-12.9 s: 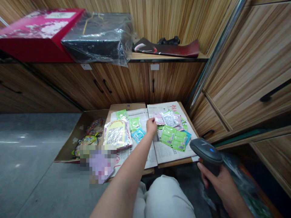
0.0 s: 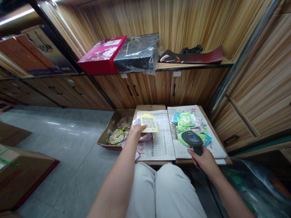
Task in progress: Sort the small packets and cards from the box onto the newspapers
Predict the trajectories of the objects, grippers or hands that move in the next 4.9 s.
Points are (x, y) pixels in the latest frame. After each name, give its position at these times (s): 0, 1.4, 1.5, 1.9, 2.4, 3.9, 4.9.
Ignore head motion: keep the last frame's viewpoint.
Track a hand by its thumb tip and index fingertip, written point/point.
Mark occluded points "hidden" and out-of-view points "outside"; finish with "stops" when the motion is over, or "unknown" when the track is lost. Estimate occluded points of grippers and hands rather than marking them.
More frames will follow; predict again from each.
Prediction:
black barcode scanner: (193, 141) (192, 143) (193, 143) (205, 141) (208, 142) (204, 142) (211, 142)
yellow sticker card: (149, 123) (166, 116) (167, 117) (167, 116) (167, 116) (174, 113) (177, 112)
left hand: (149, 125)/(146, 125) (168, 127)/(165, 124) (168, 127)/(166, 124) (167, 125)/(163, 121) (163, 123)/(161, 118) (172, 125)/(169, 119) (192, 129)/(184, 117)
right hand: (187, 149)/(191, 148) (187, 149)/(190, 151) (187, 149)/(190, 151) (197, 147)/(199, 148) (199, 147)/(202, 148) (196, 148)/(199, 148) (203, 147)/(206, 148)

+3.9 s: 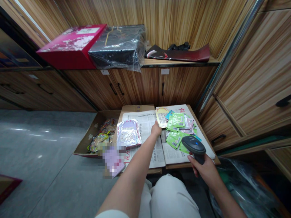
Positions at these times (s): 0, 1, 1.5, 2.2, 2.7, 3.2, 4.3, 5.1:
black barcode scanner: (195, 147) (202, 147) (191, 148) (187, 150) (187, 149) (187, 149) (193, 148) (192, 152)
purple sticker card: (128, 133) (128, 133) (128, 133) (126, 135) (141, 119) (158, 119) (160, 117) (163, 120)
left hand: (161, 128)/(158, 121) (182, 131)/(173, 118) (158, 128)/(153, 120) (127, 141)/(116, 136) (146, 130)/(142, 127) (157, 131)/(154, 128) (155, 124)/(153, 119) (132, 130)/(133, 125)
right hand: (187, 155)/(190, 154) (195, 154)/(197, 154) (183, 156)/(186, 155) (180, 159)/(183, 158) (179, 159)/(183, 157) (180, 158)/(183, 158) (187, 155)/(189, 156) (184, 162)/(188, 162)

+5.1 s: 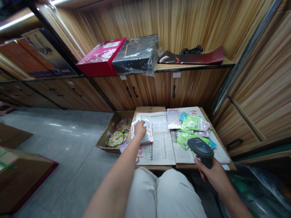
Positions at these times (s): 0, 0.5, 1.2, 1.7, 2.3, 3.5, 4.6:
blue sticker card: (145, 131) (139, 132) (158, 118) (173, 117) (170, 117) (174, 116) (174, 116)
left hand: (145, 127)/(146, 123) (144, 138)/(133, 133) (159, 125)/(156, 123) (170, 125)/(167, 123) (167, 124)/(164, 122) (166, 125)/(162, 120) (140, 134)/(134, 130)
right hand: (194, 158)/(198, 159) (192, 159)/(196, 160) (191, 156)/(195, 157) (192, 155)/(196, 156) (192, 154)/(196, 156) (196, 155)/(199, 156) (189, 159)/(193, 159)

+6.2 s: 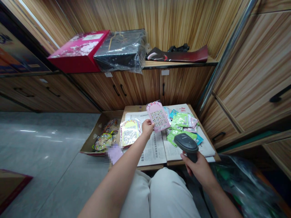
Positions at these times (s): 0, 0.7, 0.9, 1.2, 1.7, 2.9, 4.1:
black barcode scanner: (188, 145) (195, 144) (193, 144) (192, 145) (191, 148) (189, 147) (190, 145)
yellow sticker card: (130, 133) (130, 133) (130, 133) (130, 133) (132, 132) (154, 115) (156, 118)
left hand: (157, 123)/(153, 122) (156, 123)/(155, 118) (160, 122)/(158, 118) (153, 121)/(152, 118) (132, 136)/(122, 131) (154, 123)/(149, 122) (154, 123)/(151, 120)
right hand: (181, 154)/(184, 154) (188, 151)/(191, 153) (186, 152)/(189, 153) (185, 153)/(187, 154) (183, 157)/(186, 157) (182, 155)/(186, 156) (183, 152)/(186, 153)

